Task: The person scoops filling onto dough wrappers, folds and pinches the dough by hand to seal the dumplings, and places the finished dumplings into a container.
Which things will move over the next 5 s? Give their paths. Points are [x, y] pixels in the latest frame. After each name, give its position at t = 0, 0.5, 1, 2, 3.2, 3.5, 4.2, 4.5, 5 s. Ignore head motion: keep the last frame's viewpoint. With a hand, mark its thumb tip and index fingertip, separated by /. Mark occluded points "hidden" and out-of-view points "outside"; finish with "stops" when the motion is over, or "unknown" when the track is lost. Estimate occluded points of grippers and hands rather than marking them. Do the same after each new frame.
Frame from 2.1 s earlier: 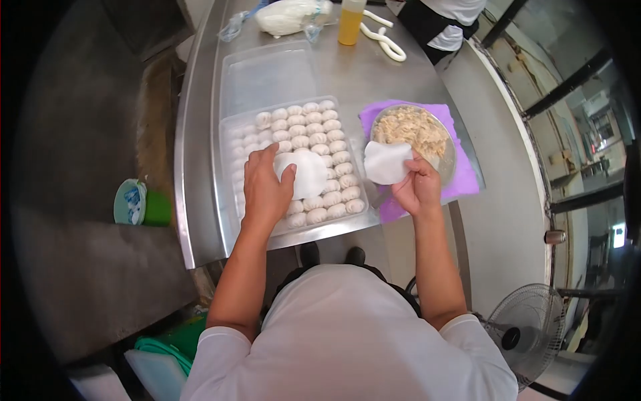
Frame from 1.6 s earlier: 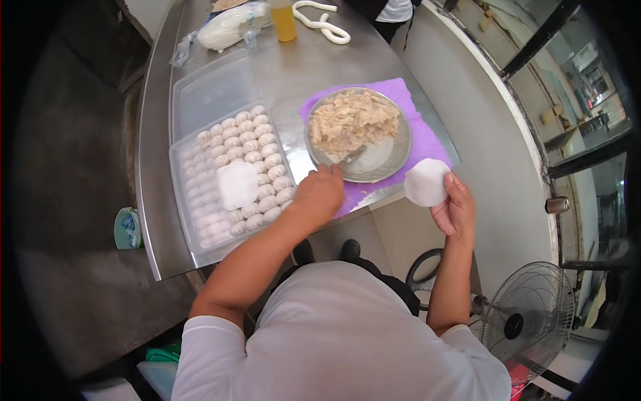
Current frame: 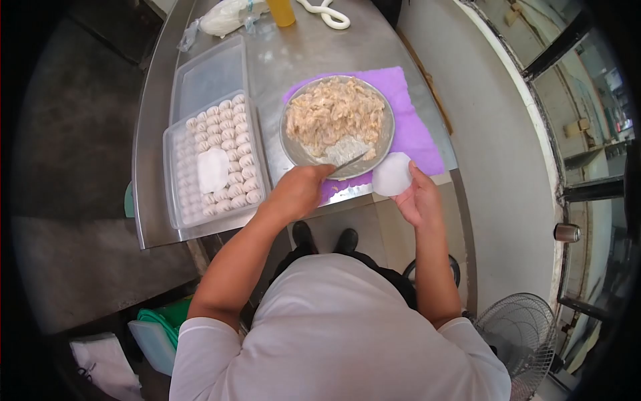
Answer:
round white dumpling wrapper: [392, 174] [392, 166] [389, 167] [394, 167] [385, 175] [345, 168] [251, 229] [202, 286] [166, 310]
flat metal filling spatula: [343, 165] [334, 144] [346, 164] [364, 174] [329, 155] [324, 159] [312, 167] stops
left hand: [319, 179]/[329, 168] [317, 165]/[329, 152] [319, 174]/[332, 164] [334, 195]/[351, 178] [319, 172]/[321, 150] [324, 167]/[329, 170] [253, 253]/[258, 221] [221, 301]/[200, 264] [176, 318]/[160, 298]
right hand: [413, 161]/[396, 156] [407, 157]/[393, 150] [406, 154]/[392, 149] [411, 155]/[395, 148] [404, 162]/[388, 155] [354, 196]/[350, 159] [267, 250]/[254, 212] [217, 291]/[200, 256] [178, 318]/[167, 293]

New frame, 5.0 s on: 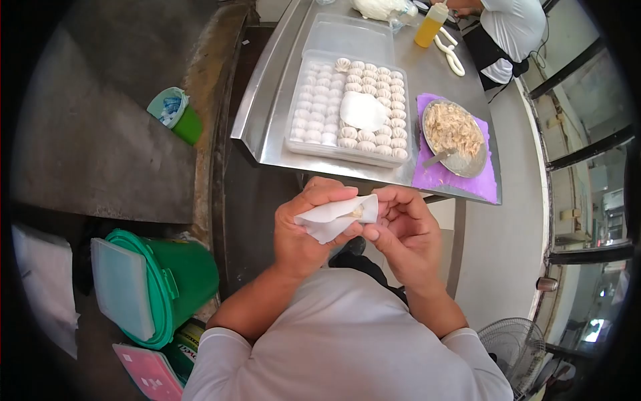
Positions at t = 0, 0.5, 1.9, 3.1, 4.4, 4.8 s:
round white dumpling wrapper: [338, 217] [307, 229] [322, 231] [342, 230] [398, 193] [426, 170]
left hand: [365, 230]/[353, 194] [332, 239]/[323, 208] [338, 245]/[332, 220] [343, 237]/[338, 219] [384, 182]/[397, 174] [432, 180]/[423, 154]
right hand: [367, 231]/[378, 189] [346, 232]/[344, 222] [352, 240]/[350, 230] [354, 232]/[356, 225] [415, 200]/[413, 185] [436, 163]/[434, 176]

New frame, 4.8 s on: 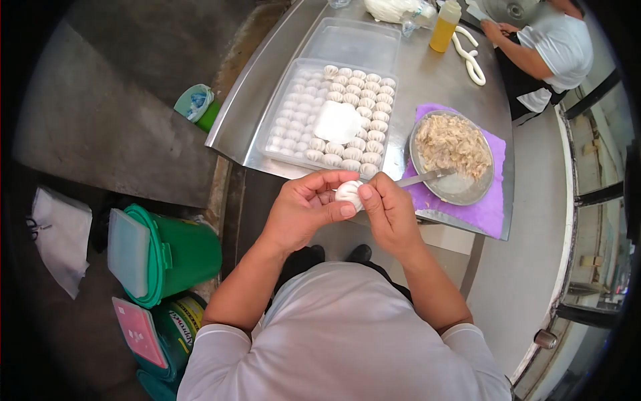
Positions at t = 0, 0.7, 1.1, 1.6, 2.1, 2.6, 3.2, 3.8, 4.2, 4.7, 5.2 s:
round white dumpling wrapper: [350, 194] [338, 130] [316, 78] [327, 78] stops
round white dumpling wrapper: hidden hidden hidden hidden hidden hidden hidden [391, 127] [447, 158] [470, 203] [479, 232]
thin stack of white dough wrappers: [338, 122] [338, 122] [338, 122] [338, 122] [338, 122] [332, 120] [336, 115] [358, 121] [350, 132] stops
flat metal filling spatula: [422, 177] [422, 177] [422, 177] [422, 177] [422, 177] [422, 177] [422, 177] [422, 177] [422, 177] [437, 175] [458, 171]
left hand: [351, 206]/[353, 175] [341, 137]/[344, 117] [317, 84]/[316, 70] [323, 80]/[331, 72] [329, 83]/[322, 71] [314, 107]/[318, 89] [330, 103]/[339, 99] [340, 101]/[348, 94] [328, 115]/[325, 104] [414, 191]/[423, 178] [442, 171]/[455, 168]
right hand: [363, 187]/[366, 201] [352, 125]/[353, 143] [361, 90]/[346, 95] [357, 114]/[355, 118] [347, 109]/[351, 108] [337, 103]/[334, 100] [344, 103]/[348, 102] [398, 132]/[394, 118] [467, 169]/[458, 144] [488, 205]/[473, 193] [499, 236]/[488, 225]

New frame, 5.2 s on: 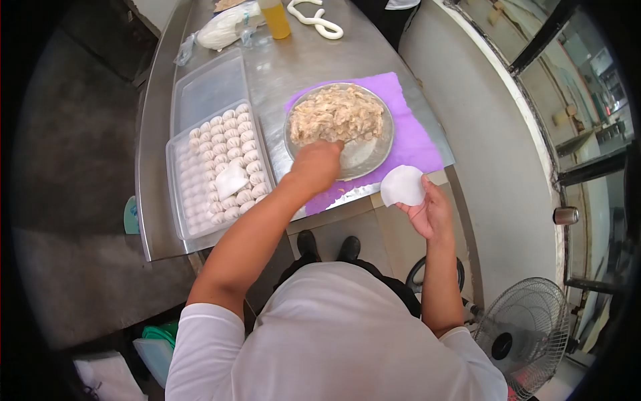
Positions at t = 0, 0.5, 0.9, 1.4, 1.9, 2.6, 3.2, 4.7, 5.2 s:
round white dumpling wrapper: [403, 186] [404, 171] [400, 169] [397, 170] [389, 171] [395, 168] [390, 183] [402, 174] [401, 172]
flat metal filling spatula: [346, 142] [348, 143] [336, 142] [349, 155] [350, 170] [367, 176] [316, 170] [348, 152] [348, 153]
left hand: [325, 158]/[340, 142] [325, 157]/[341, 142] [320, 162]/[333, 149] [322, 165]/[332, 156] [326, 181]/[335, 172] [331, 199]/[346, 183] [282, 184]/[295, 175] [320, 166]/[331, 152] [320, 168]/[332, 156]
right hand: [427, 176]/[409, 173] [424, 159]/[409, 156] [419, 155]/[404, 154] [413, 154]/[398, 154] [404, 152]/[390, 152] [407, 155]/[394, 152] [406, 165]/[392, 167] [418, 159]/[406, 158] [416, 158]/[404, 158]

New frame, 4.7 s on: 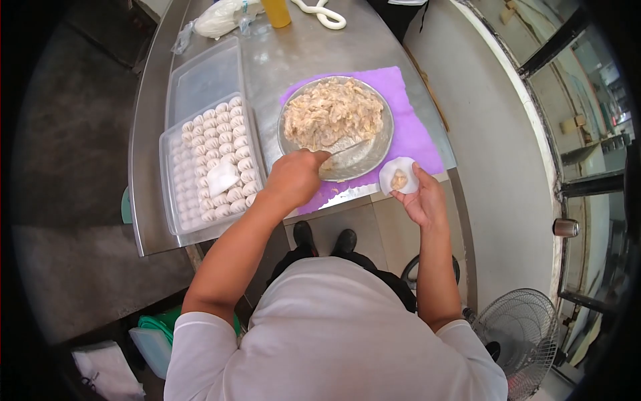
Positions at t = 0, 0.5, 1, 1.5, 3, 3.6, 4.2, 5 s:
round white dumpling wrapper: [399, 177] [398, 176] [396, 177] [395, 178] [382, 191] [352, 192] [266, 239] [172, 339]
flat metal filling spatula: [344, 150] [344, 152] [341, 155] [335, 163] [346, 186] [298, 166] stops
left hand: [312, 166]/[324, 152] [312, 169]/[326, 157] [309, 172]/[326, 159] [300, 175]/[313, 166] [300, 199]/[325, 184] [328, 181]/[329, 175] [247, 246]/[256, 232] [181, 361]/[165, 334]
right hand: [417, 163]/[405, 161] [415, 162]/[403, 160] [414, 163]/[403, 161] [413, 164]/[401, 162] [403, 170]/[380, 169] [366, 173]/[350, 173] [276, 259]/[270, 223] [188, 348]/[169, 319]

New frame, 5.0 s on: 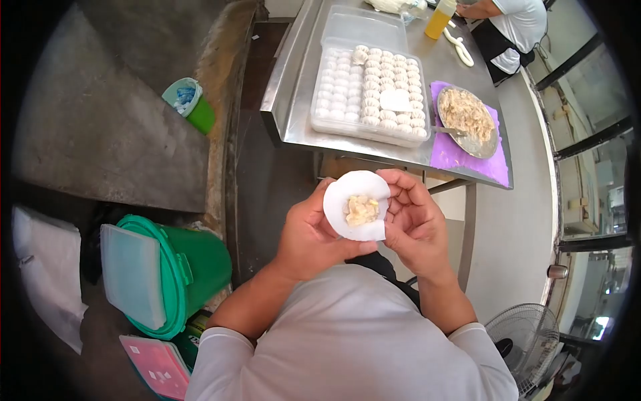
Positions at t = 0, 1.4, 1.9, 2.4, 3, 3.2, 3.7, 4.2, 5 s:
round white dumpling wrapper: [358, 206] [363, 220] [365, 234] [371, 239] [378, 230] [384, 234] [388, 231] [399, 236] [466, 213]
left hand: [372, 243]/[366, 189] [379, 227]/[373, 199] [388, 242]/[384, 215] [392, 248]/[387, 226] [392, 240]/[390, 219] [392, 247]/[391, 224] [392, 246]/[399, 223] [398, 248]/[399, 229] [460, 226]/[468, 205]
right hand: [380, 226]/[385, 170] [395, 235]/[403, 203] [405, 234]/[405, 222] [401, 247]/[400, 236] [403, 240]/[405, 231] [404, 239]/[408, 231] [405, 237]/[412, 229] [412, 243]/[417, 235] [473, 217]/[478, 210]

